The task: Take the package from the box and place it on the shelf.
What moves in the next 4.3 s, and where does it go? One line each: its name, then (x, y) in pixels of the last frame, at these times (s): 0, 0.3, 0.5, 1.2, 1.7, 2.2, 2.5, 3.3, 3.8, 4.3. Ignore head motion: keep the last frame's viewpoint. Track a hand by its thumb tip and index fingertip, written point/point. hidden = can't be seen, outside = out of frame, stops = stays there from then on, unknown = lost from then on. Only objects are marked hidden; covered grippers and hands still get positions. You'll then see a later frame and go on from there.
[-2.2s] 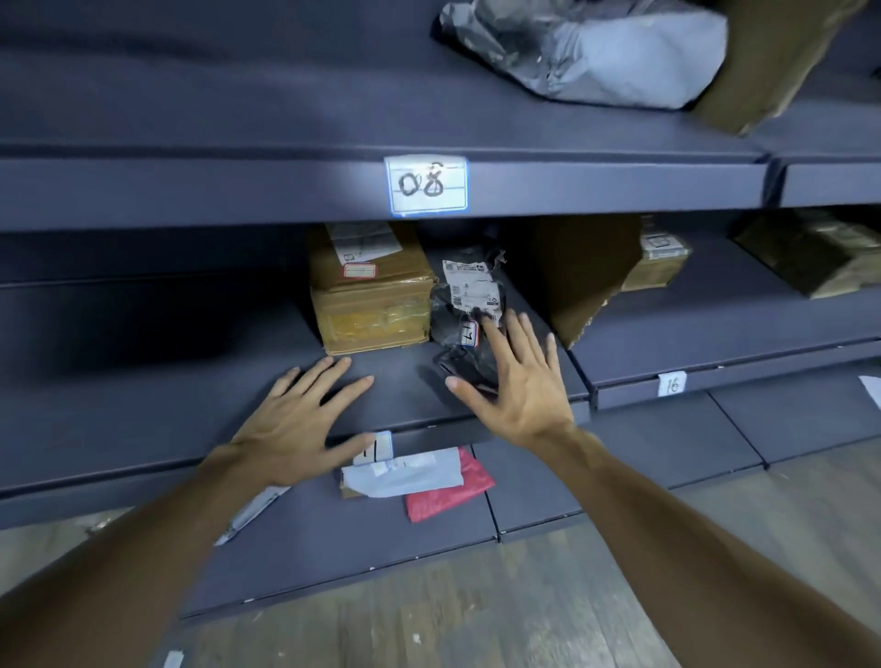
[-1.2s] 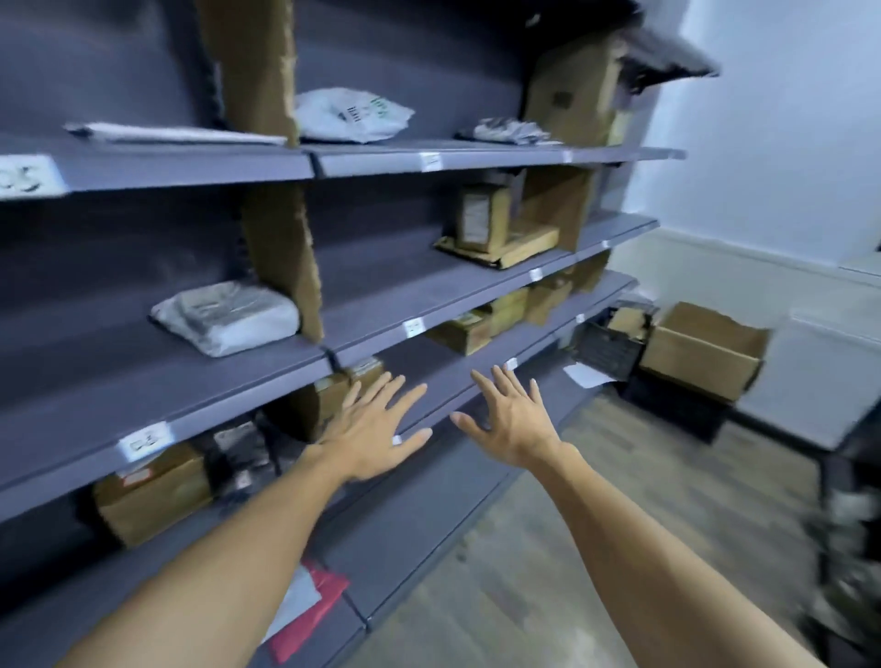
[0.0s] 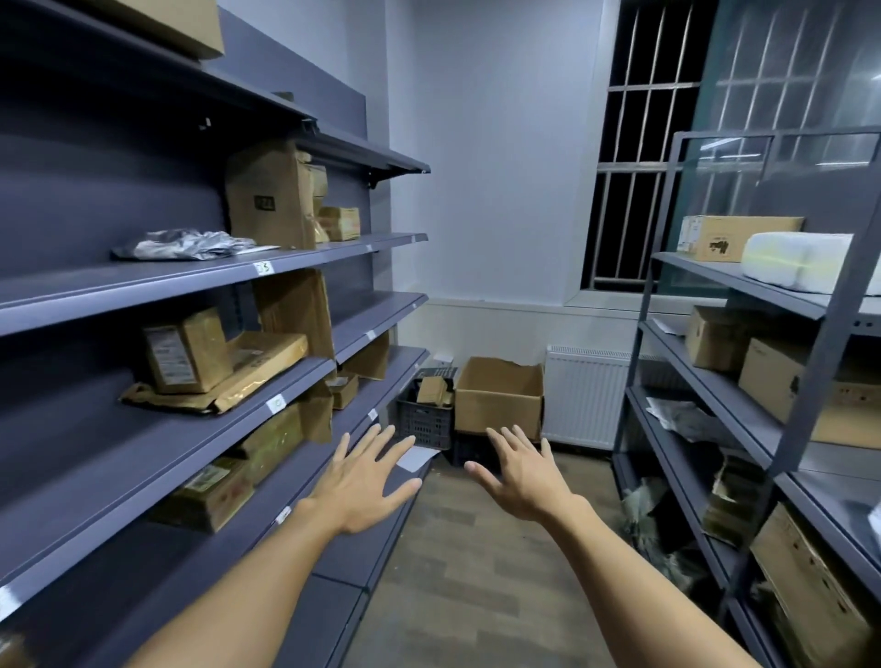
left hand: (418, 480)/(413, 430) (414, 420)/(416, 388) (410, 392)/(417, 369) (467, 366)/(463, 347) (494, 354)/(489, 339) (490, 329)/(486, 321) (486, 325)/(482, 316) (493, 312)/(482, 309) (482, 314)/(468, 316) (460, 327)/(451, 329)
right hand: (464, 458)/(490, 424) (443, 413)/(473, 391) (443, 394)/(468, 371) (492, 358)/(508, 344) (516, 346)/(526, 336) (508, 327)/(517, 318) (497, 320)/(505, 313) (502, 310)/(505, 305) (489, 316)/(490, 312) (467, 323)/(468, 320)

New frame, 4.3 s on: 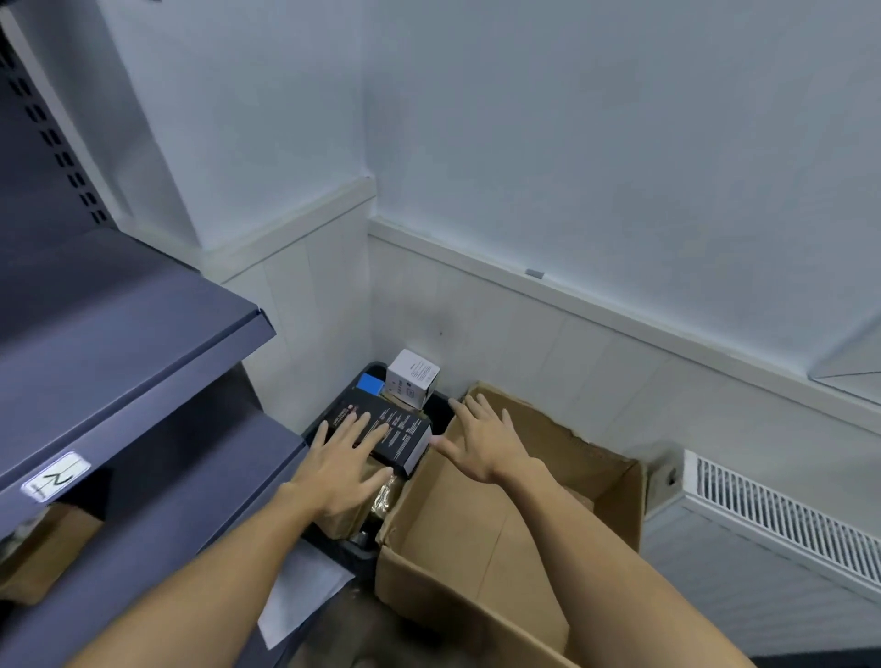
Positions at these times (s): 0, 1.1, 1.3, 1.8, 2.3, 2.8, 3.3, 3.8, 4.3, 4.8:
black hair dryer box: (381, 428) (381, 428) (381, 428) (381, 428) (381, 403) (382, 385) (379, 406) stops
small brown cardboard box labeled 15: (347, 504) (347, 504) (347, 504) (347, 504) (347, 504) (345, 477) (357, 466) (328, 455) (343, 455) (332, 470)
left hand: (393, 465)/(383, 416) (397, 456)/(382, 433) (382, 471)/(368, 450) (379, 474)/(366, 454) (372, 494)/(358, 451) (371, 530)/(354, 458) (374, 494)/(357, 454) (345, 465)/(310, 444) (334, 454)/(321, 439) (355, 492)/(314, 466)
right hand: (431, 433)/(453, 393) (418, 441)/(421, 410) (407, 448)/(409, 415) (391, 463)/(391, 419) (401, 414)/(405, 401) (391, 414)/(410, 386) (427, 419)/(428, 397) (412, 415)/(428, 399) (411, 418)/(420, 395) (385, 450)/(409, 401)

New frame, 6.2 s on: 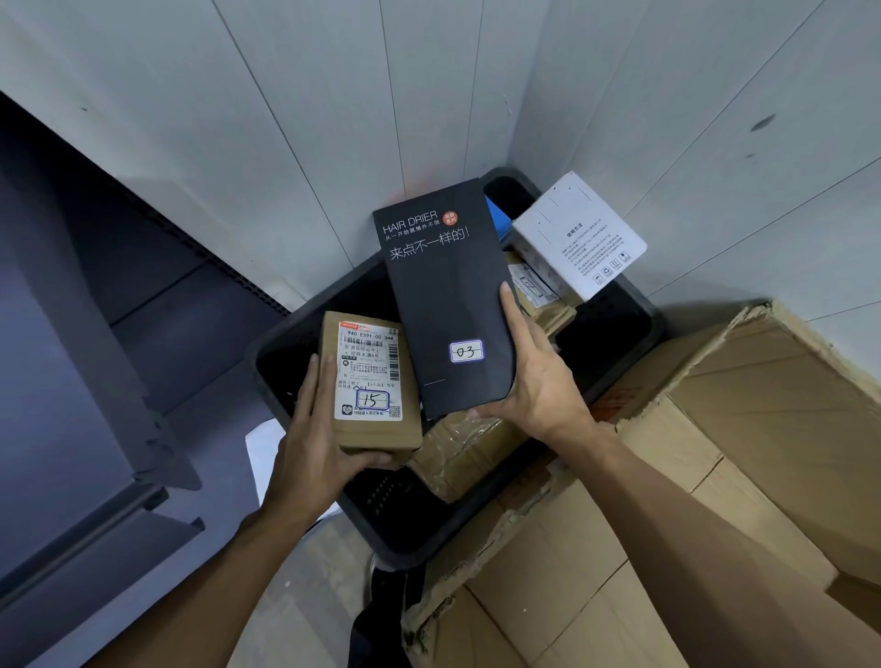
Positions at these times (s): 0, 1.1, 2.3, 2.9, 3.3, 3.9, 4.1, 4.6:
black hair dryer box: (447, 298) (452, 301) (664, 359) (645, 386) (709, 363) hidden hidden hidden
small brown cardboard box labeled 15: (369, 386) (369, 389) (466, 438) (473, 442) (487, 426) (639, 246) hidden hidden
left hand: (392, 462)/(329, 352) (387, 460)/(347, 361) (493, 562)/(424, 388) (492, 563)/(439, 402) (502, 563)/(432, 372) unknown
right hand: (466, 414)/(510, 282) (462, 413)/(496, 297) (653, 526)/(749, 340) (619, 543)/(692, 382) (654, 546)/(772, 357) unknown

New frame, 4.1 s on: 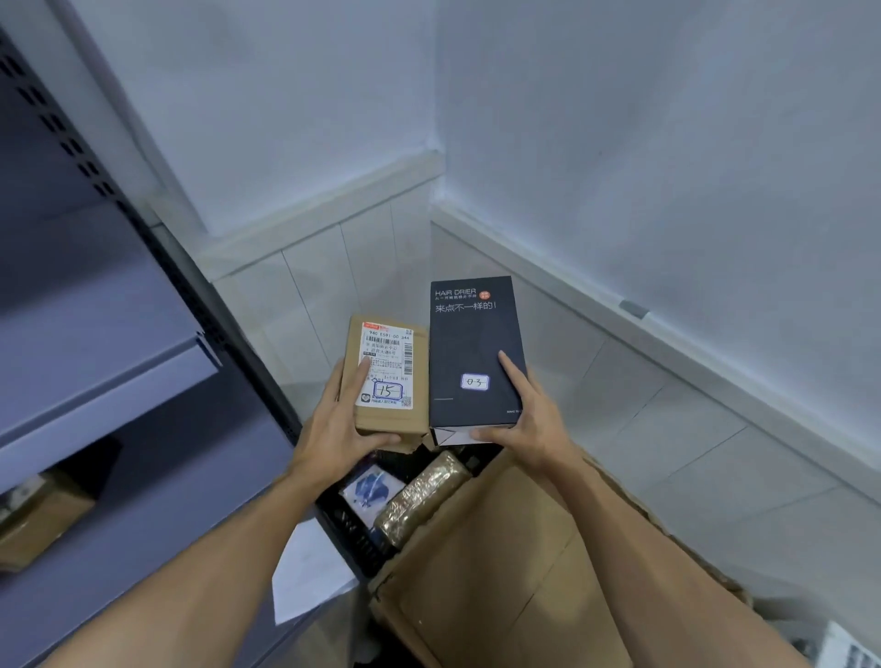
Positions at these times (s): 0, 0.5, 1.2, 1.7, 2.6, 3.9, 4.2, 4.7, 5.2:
black hair dryer box: (476, 357) (494, 323) (517, 374) (544, 430) (457, 542) hidden hidden hidden hidden
small brown cardboard box labeled 15: (387, 380) (395, 346) (370, 387) (361, 442) outside hidden hidden hidden hidden
left hand: (399, 439)/(363, 353) (410, 404)/(366, 312) (385, 477)/(337, 333) (384, 541)/(317, 374) outside/(123, 616) unknown
right hand: (471, 437)/(500, 350) (487, 407)/(522, 309) (495, 495)/(570, 350) (513, 597)/(597, 389) outside/(509, 481) unknown

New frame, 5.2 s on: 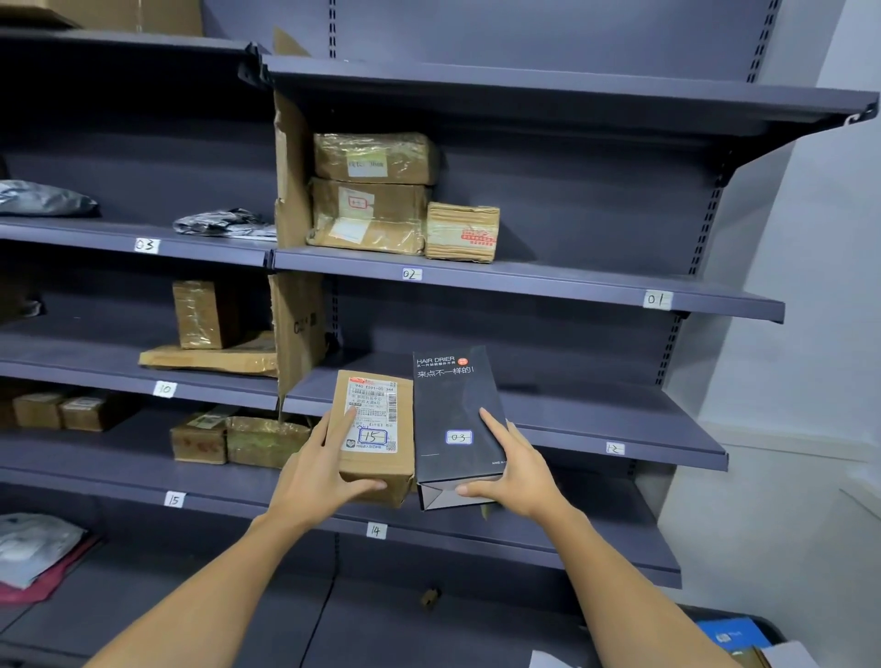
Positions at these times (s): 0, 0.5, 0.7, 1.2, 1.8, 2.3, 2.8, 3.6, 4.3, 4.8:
black hair dryer box: (458, 424) (406, 413) (382, 413) (288, 404) (159, 370) (140, 243) (202, 197) (270, 218) (279, 213) (274, 211)
small brown cardboard box labeled 15: (373, 434) (329, 424) (303, 425) (181, 418) outside outside (84, 192) (107, 202) (121, 207) (117, 205)
left hand: (387, 480)/(352, 400) (347, 466)/(306, 395) (321, 467)/(278, 397) (196, 462)/(154, 387) (13, 431)/outside (3, 291)/outside (98, 228)/(61, 165) (109, 199)/(107, 176) (116, 200)/(129, 183) (109, 196)/(128, 182)
right hand: (452, 489)/(482, 404) (408, 468)/(428, 392) (381, 469)/(403, 391) (264, 462)/(303, 380) (97, 429)/(158, 342) (82, 294)/(131, 217) (156, 236)/(199, 171) (212, 217)/(256, 192) (215, 223)/(244, 195) (210, 215)/(239, 188)

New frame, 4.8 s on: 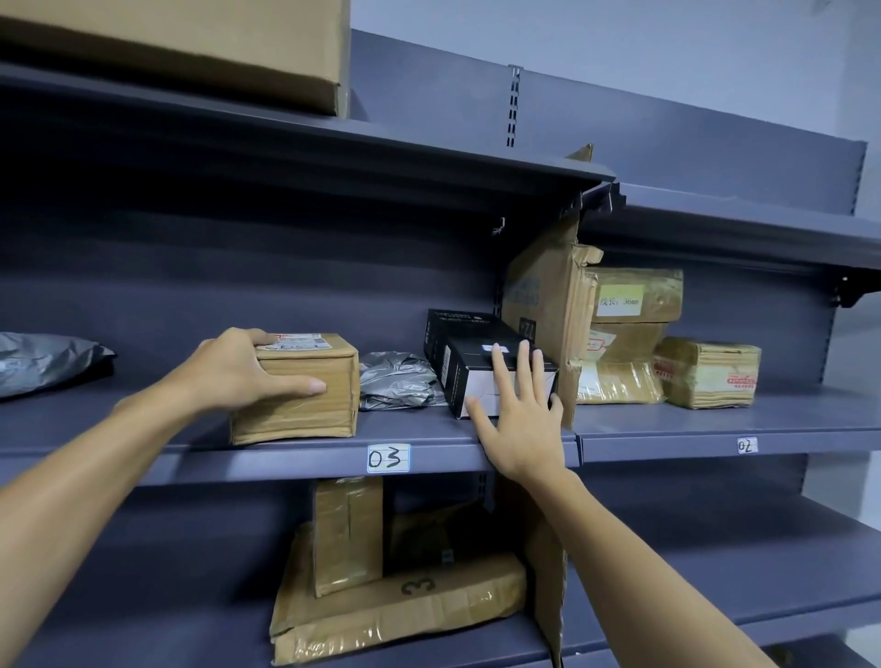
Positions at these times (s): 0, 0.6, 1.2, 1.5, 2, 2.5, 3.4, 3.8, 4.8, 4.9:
small brown cardboard box labeled 15: (299, 387) (295, 368) (305, 372) (347, 446) (406, 621) outside outside outside outside outside
left hand: (324, 382)/(287, 340) (323, 397)/(263, 322) (333, 456)/(266, 340) (372, 547)/(294, 404) outside/(343, 571) outside outside outside outside outside
right hand: (472, 392)/(498, 345) (474, 431)/(487, 395) (447, 498)/(469, 432) (462, 560)/(478, 467) outside/(520, 584) outside outside outside outside outside

